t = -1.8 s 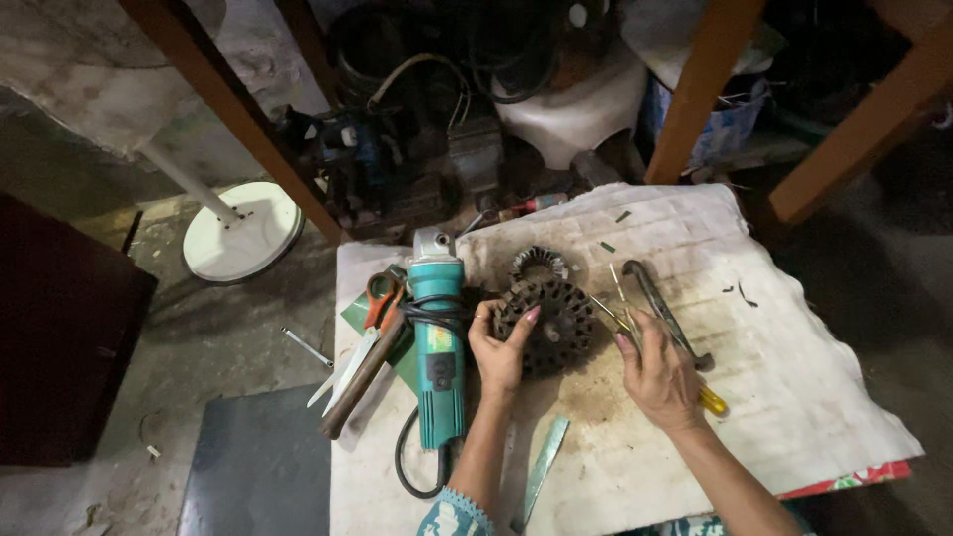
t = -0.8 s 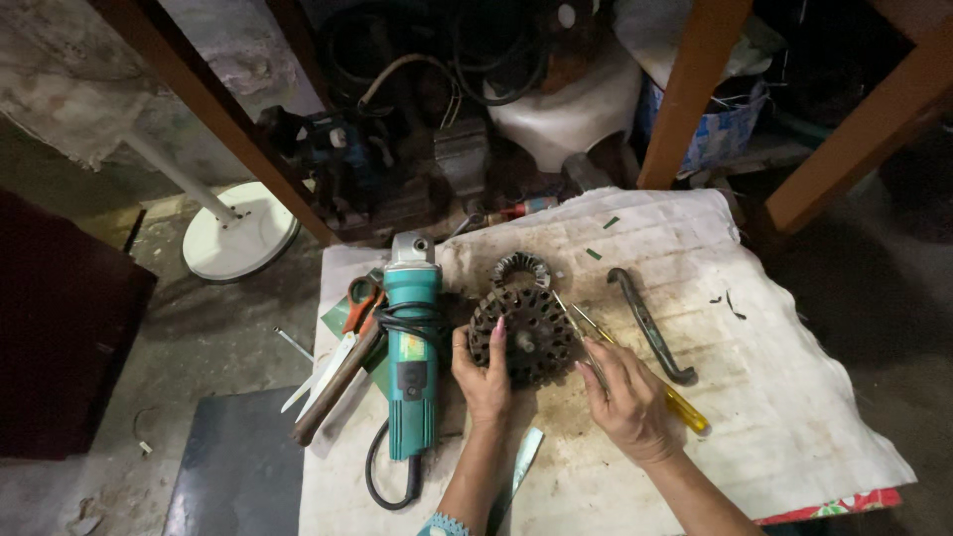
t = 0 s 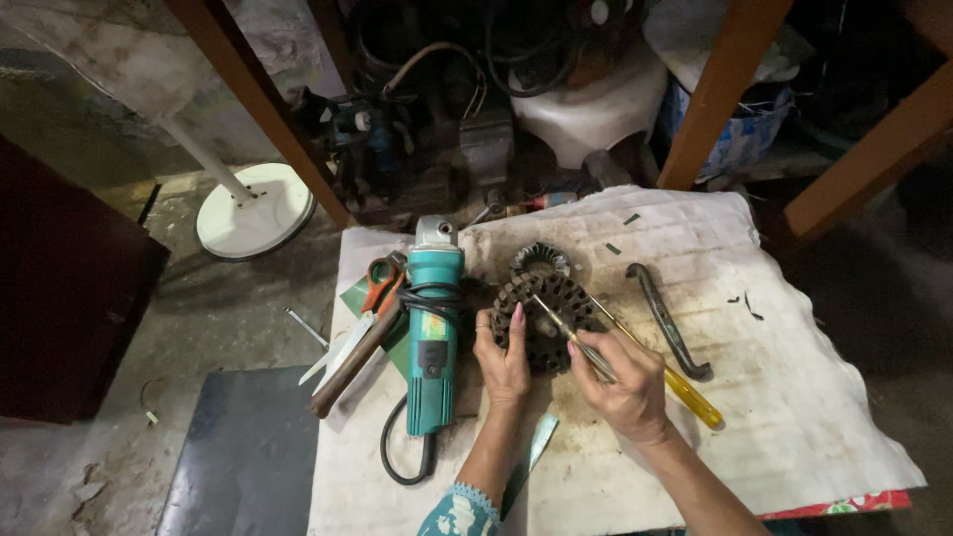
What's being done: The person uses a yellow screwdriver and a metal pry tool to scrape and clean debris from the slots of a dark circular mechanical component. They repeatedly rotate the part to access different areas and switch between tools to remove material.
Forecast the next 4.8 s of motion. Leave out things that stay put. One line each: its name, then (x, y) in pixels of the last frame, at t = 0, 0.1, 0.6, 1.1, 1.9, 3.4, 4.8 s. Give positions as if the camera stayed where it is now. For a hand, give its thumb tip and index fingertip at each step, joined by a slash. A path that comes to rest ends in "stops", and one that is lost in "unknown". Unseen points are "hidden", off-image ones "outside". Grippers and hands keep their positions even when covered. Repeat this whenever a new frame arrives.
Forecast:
small olive-handled screwdriver: (573, 338) (579, 345) (588, 344) (628, 338) (632, 339) (630, 330) (672, 309)
right hand: (579, 350)/(587, 341) (581, 355)/(590, 352) (588, 352)/(599, 344) (621, 345)/(631, 340) (624, 351)/(636, 342) (599, 338)/(603, 320) (629, 326)/(633, 319)

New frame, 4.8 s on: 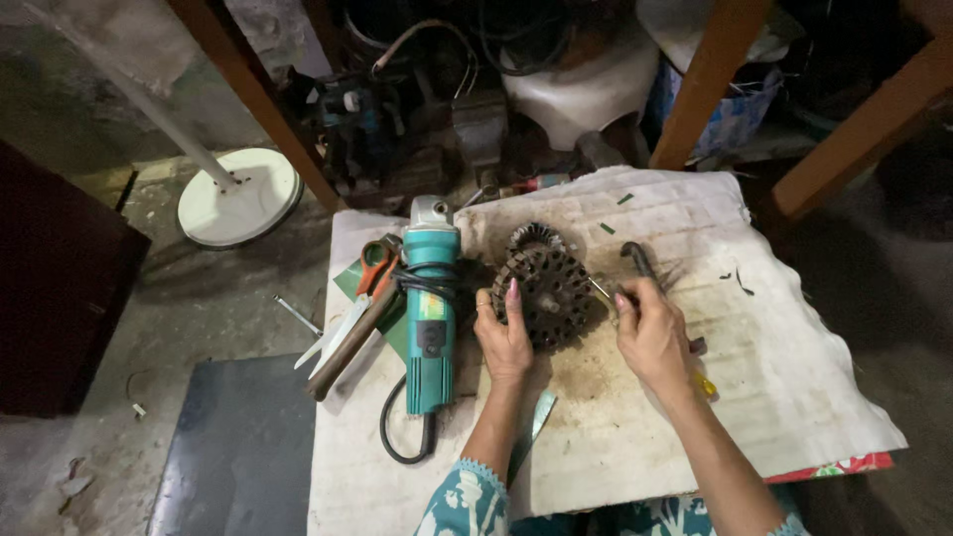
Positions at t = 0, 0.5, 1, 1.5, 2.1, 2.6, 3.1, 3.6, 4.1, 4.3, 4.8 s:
small dark piece of sandpaper: hidden (593, 294) (606, 300) (613, 296) (600, 294) (623, 293) (620, 291) (624, 289) (642, 287) (632, 288) (610, 297)
left hand: (513, 289)/(491, 285) (511, 289)/(503, 293) (514, 289)/(501, 286) (514, 289)/(503, 291) (515, 287)/(503, 287) (559, 262)/(509, 230) (571, 271)/(552, 244) (553, 287)/(541, 266) (571, 304)/(546, 294) (559, 310)/(535, 292) (556, 316)/(539, 296)
right hand: (622, 301)/(626, 294) (594, 296)/(596, 288) (592, 293)/(599, 284) (597, 292)/(600, 280) (592, 298)/(601, 290) (621, 293)/(625, 283) (608, 288)/(623, 277) (614, 285)/(624, 283) (635, 289)/(642, 284) (630, 288)/(635, 283) (607, 307)/(621, 290)

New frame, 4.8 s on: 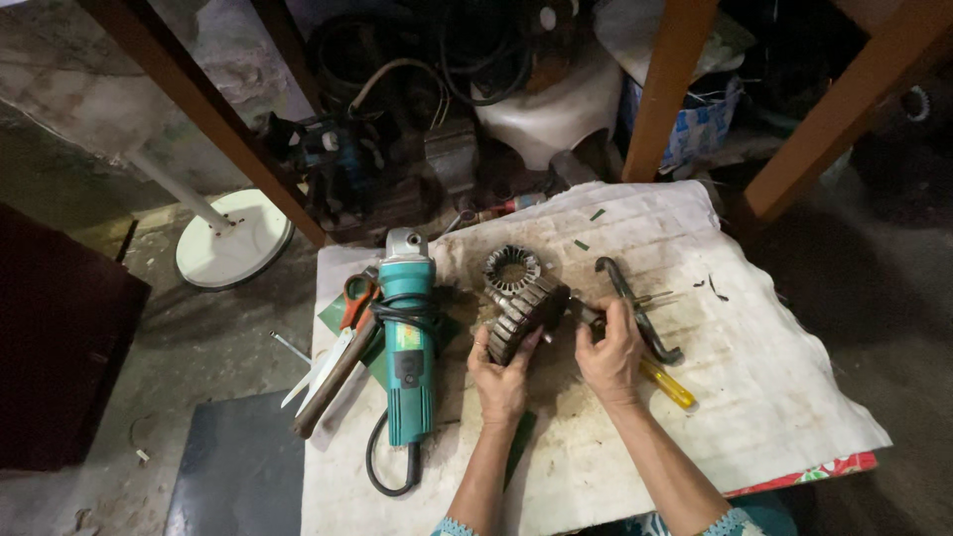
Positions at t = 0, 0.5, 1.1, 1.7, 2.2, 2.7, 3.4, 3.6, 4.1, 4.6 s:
dark round slotted stator: (529, 317) (533, 315) (515, 313) (534, 312) (545, 297) stops
small dark piece of sandpaper: (588, 314) (581, 322) (578, 326) (592, 317) (591, 327) (556, 330) (569, 333) (573, 331) (562, 338) (555, 352)
left hand: (536, 337)/(518, 319) (545, 337)/(524, 323) (514, 328)/(496, 324) (535, 327)/(518, 324) (580, 350)/(555, 307) (544, 317)/(545, 327) (547, 321)/(544, 331) (553, 333)/(546, 317) (542, 339)/(547, 331) (561, 370)/(552, 340)
right hand: (587, 324)/(598, 306) (583, 329)/(583, 309) (574, 335)/(582, 311) (589, 321)/(604, 299) (576, 339)/(606, 297) (575, 336)/(582, 302) (566, 347)/(563, 321) (576, 341)/(567, 305) (578, 328)/(561, 321) (582, 341)/(573, 339)

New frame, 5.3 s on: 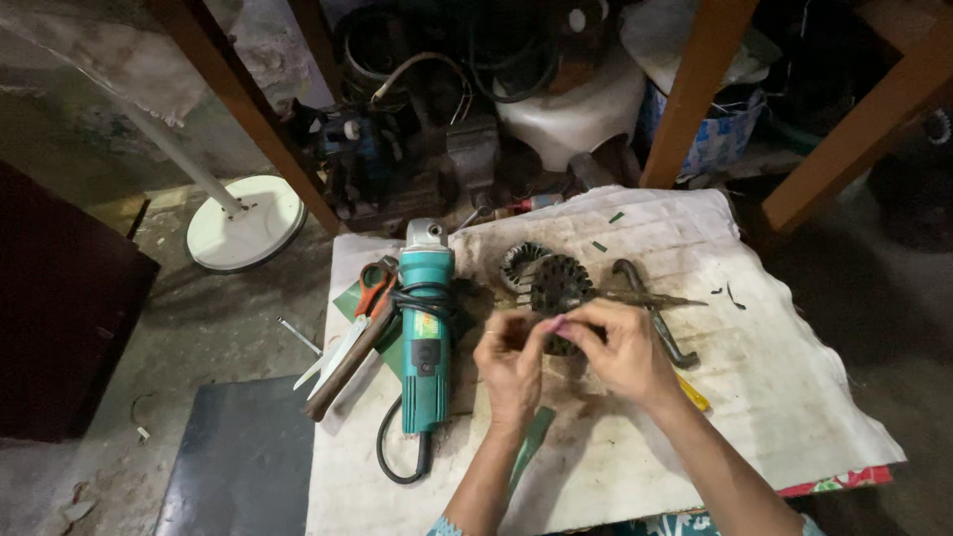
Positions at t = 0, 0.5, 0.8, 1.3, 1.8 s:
dark round slotted stator: (560, 296) (540, 308) stops
small dark piece of sandpaper: (557, 325) (544, 284) (536, 287) (542, 283) (530, 284)
left hand: (548, 321)/(536, 318) (560, 334)/(508, 300) (558, 335)/(518, 312) stops
right hand: (563, 329)/(564, 317) (538, 281)/(542, 275) (537, 284)/(542, 280) (537, 280)/(543, 273) (534, 282)/(532, 274)

